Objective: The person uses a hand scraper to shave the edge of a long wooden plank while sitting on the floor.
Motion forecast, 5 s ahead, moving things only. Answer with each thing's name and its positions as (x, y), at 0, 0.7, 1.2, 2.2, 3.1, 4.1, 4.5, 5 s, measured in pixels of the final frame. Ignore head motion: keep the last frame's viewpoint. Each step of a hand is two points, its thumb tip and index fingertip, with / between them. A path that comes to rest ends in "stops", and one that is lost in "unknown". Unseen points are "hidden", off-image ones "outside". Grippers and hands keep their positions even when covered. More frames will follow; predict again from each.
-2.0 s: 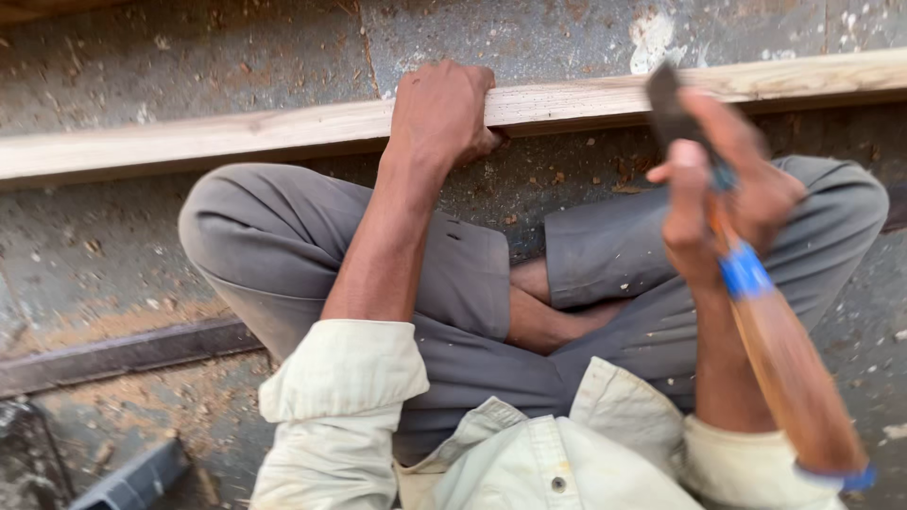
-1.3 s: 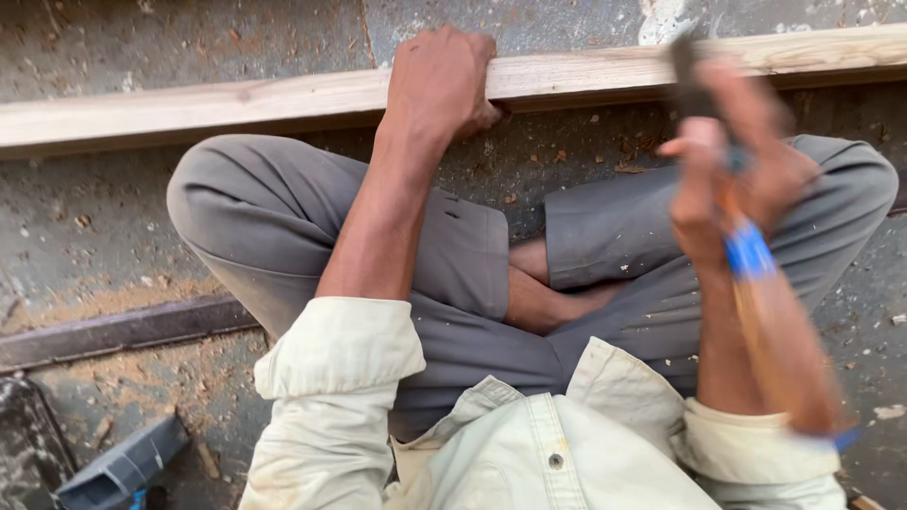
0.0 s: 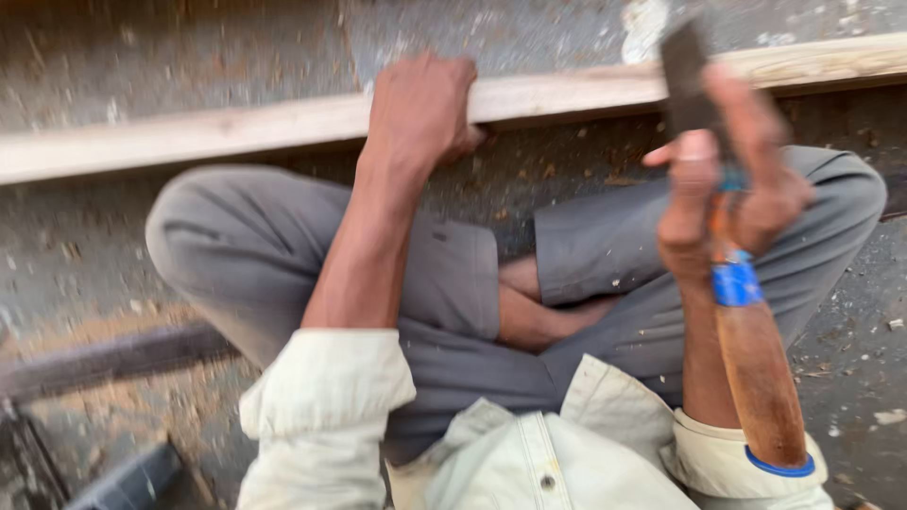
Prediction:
wide chisel scraper with wooden handle and blue bands: (735, 280) (743, 226) (760, 263) (721, 224) (729, 233) (710, 283) (737, 327) (669, 290)
left hand: (474, 127)/(456, 82) (480, 133)/(464, 96) (475, 133)/(458, 89) (472, 133)/(458, 91) (472, 146)/(460, 103) (514, 144)/(513, 77) (494, 163)/(487, 132) (566, 294)/(604, 295)
right hand: (699, 121)/(720, 52) (684, 120)/(679, 70) (709, 102)/(722, 45) (663, 137)/(663, 87) (670, 138)/(671, 82) (670, 161)/(684, 101) (688, 208)/(706, 157) (612, 193)/(614, 146)

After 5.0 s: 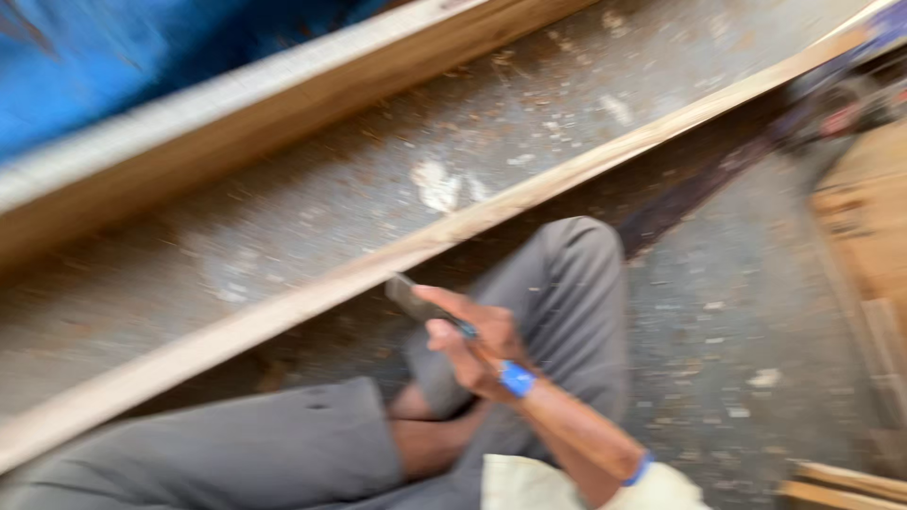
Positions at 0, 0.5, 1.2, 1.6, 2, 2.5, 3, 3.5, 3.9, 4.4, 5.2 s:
wide chisel scraper with wooden handle and blue bands: (516, 378) (519, 383) (540, 365) (528, 388) (535, 391) (498, 353) (503, 360) (520, 364) (486, 353) (519, 370) (528, 391)
left hand: (458, 407)/(490, 392) (429, 381)/(465, 379) (359, 390)/(300, 319) (359, 321)/(282, 257) (347, 308)/(314, 293) (344, 305)/(313, 293) (344, 310)/(311, 294) (342, 309)/(311, 290) (339, 310)/(310, 293) (340, 309)/(311, 292) (330, 304)/(305, 289)
right hand: (439, 320)/(424, 283) (439, 319)/(426, 282) (455, 303)/(445, 268) (444, 303)/(432, 268) (441, 299)/(428, 261) (419, 306)/(399, 276) (419, 282)/(403, 245) (434, 276)/(418, 244) (408, 294)/(389, 259) (436, 275)/(421, 239) (444, 296)/(427, 257)

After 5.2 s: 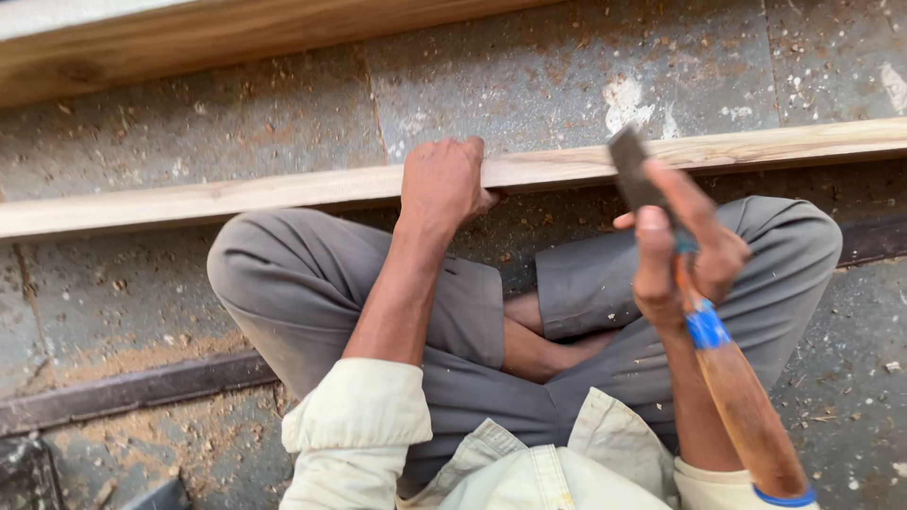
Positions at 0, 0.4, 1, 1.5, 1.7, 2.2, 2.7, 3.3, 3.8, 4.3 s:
wide chisel scraper with wooden handle and blue bands: (706, 327) (681, 303) (682, 275) (710, 318) (681, 280) (696, 292) (708, 310) (711, 325) (690, 289) (696, 280)
right hand: (654, 201)/(660, 152) (636, 200)/(635, 161) (627, 190)/(627, 156) (672, 184)/(684, 132) (625, 191)/(622, 148) (664, 176)/(678, 121) (667, 181)/(677, 131) (663, 193)/(667, 151) (636, 213)/(633, 171) (649, 181)/(650, 145)

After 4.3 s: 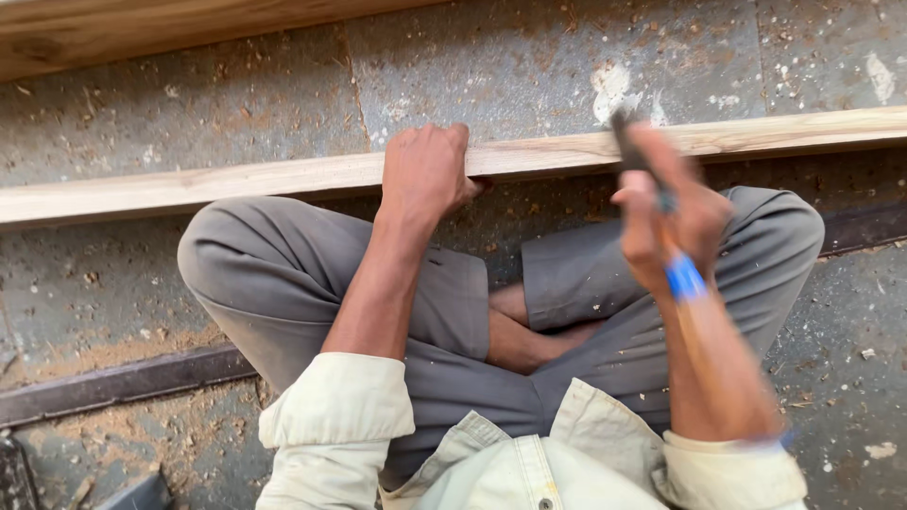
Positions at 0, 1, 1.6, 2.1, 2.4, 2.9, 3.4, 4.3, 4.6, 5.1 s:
wide chisel scraper with wooden handle and blue bands: (685, 276) (707, 294) (714, 322) (705, 280) (695, 267) (703, 266) (732, 296) (722, 307) (733, 276) (738, 287)
right hand: (639, 176)/(640, 139) (671, 169)/(681, 123) (664, 189)/(673, 142) (645, 199)/(643, 158) (639, 176)/(641, 133) (659, 170)/(658, 130) (708, 167)/(719, 119) (694, 190)/(707, 142) (696, 158)/(703, 116) (686, 165)/(690, 122)

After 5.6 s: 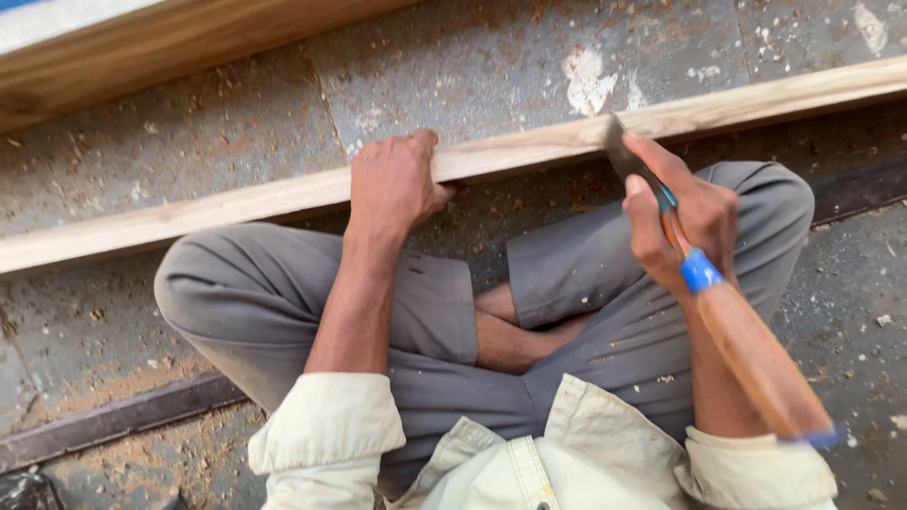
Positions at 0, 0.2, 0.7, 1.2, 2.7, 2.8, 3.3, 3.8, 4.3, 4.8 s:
wide chisel scraper with wooden handle and blue bands: (700, 271) (710, 266) (745, 286) (736, 244) (793, 336) (783, 325) (779, 329) (793, 331) (780, 318) (778, 326)
left hand: (454, 182)/(430, 140) (451, 185)/(430, 149) (446, 187)/(431, 149) (449, 183)/(431, 137) (584, 169)/(556, 92) (624, 166)/(593, 117) (597, 176)/(570, 147) (472, 208)/(449, 167) (553, 280)/(582, 295) (545, 316)/(531, 265)
right hand: (639, 185)/(639, 142) (660, 162)/(655, 120) (696, 159)/(697, 108) (677, 151)/(673, 109) (781, 220)/(788, 184) (775, 219)/(779, 184) (776, 227)/(773, 189) (788, 236)/(782, 188) (777, 223)/(769, 178) (735, 222)/(737, 181)

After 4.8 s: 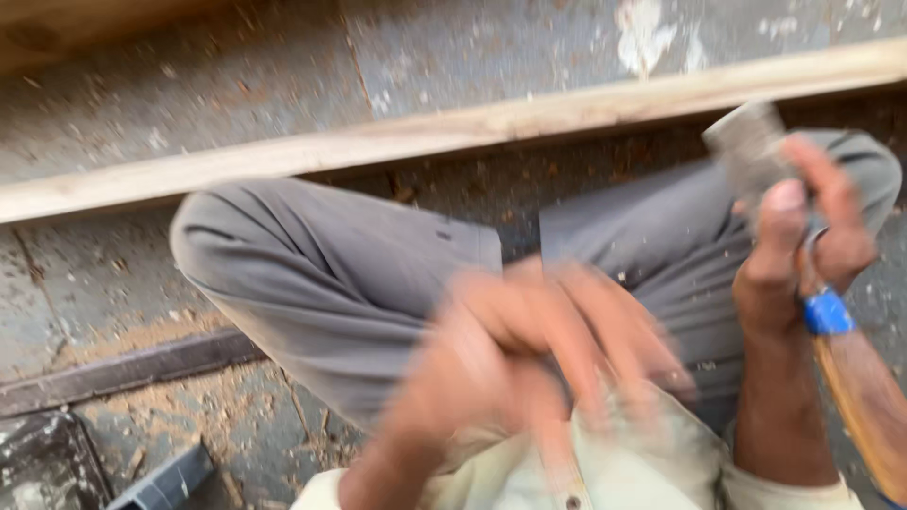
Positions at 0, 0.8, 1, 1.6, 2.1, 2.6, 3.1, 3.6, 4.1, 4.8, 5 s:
wide chisel scraper with wooden handle and blue bands: (828, 312) (642, 266) (670, 283) (653, 265) (642, 232) (665, 267) (639, 263) (656, 234) (656, 266) (679, 263) (651, 237)
left hand: (549, 290)/(538, 234) (433, 150)/(419, 117) (437, 157)/(418, 129) (438, 159)/(416, 126) (434, 152)/(413, 122) (439, 160)/(412, 131) (434, 154)/(414, 124) (507, 140)/(505, 67) (509, 140)/(482, 82) (470, 144)/(449, 114) (471, 142)/(452, 112)
right hand: (787, 186)/(795, 135) (573, 150)/(564, 106) (606, 124)/(602, 70) (581, 122)/(571, 74) (570, 141)/(562, 96) (587, 124)/(579, 71) (568, 114)/(557, 53) (582, 137)/(574, 88) (589, 149)/(577, 109) (605, 124)/(601, 85) (572, 154)/(564, 109)

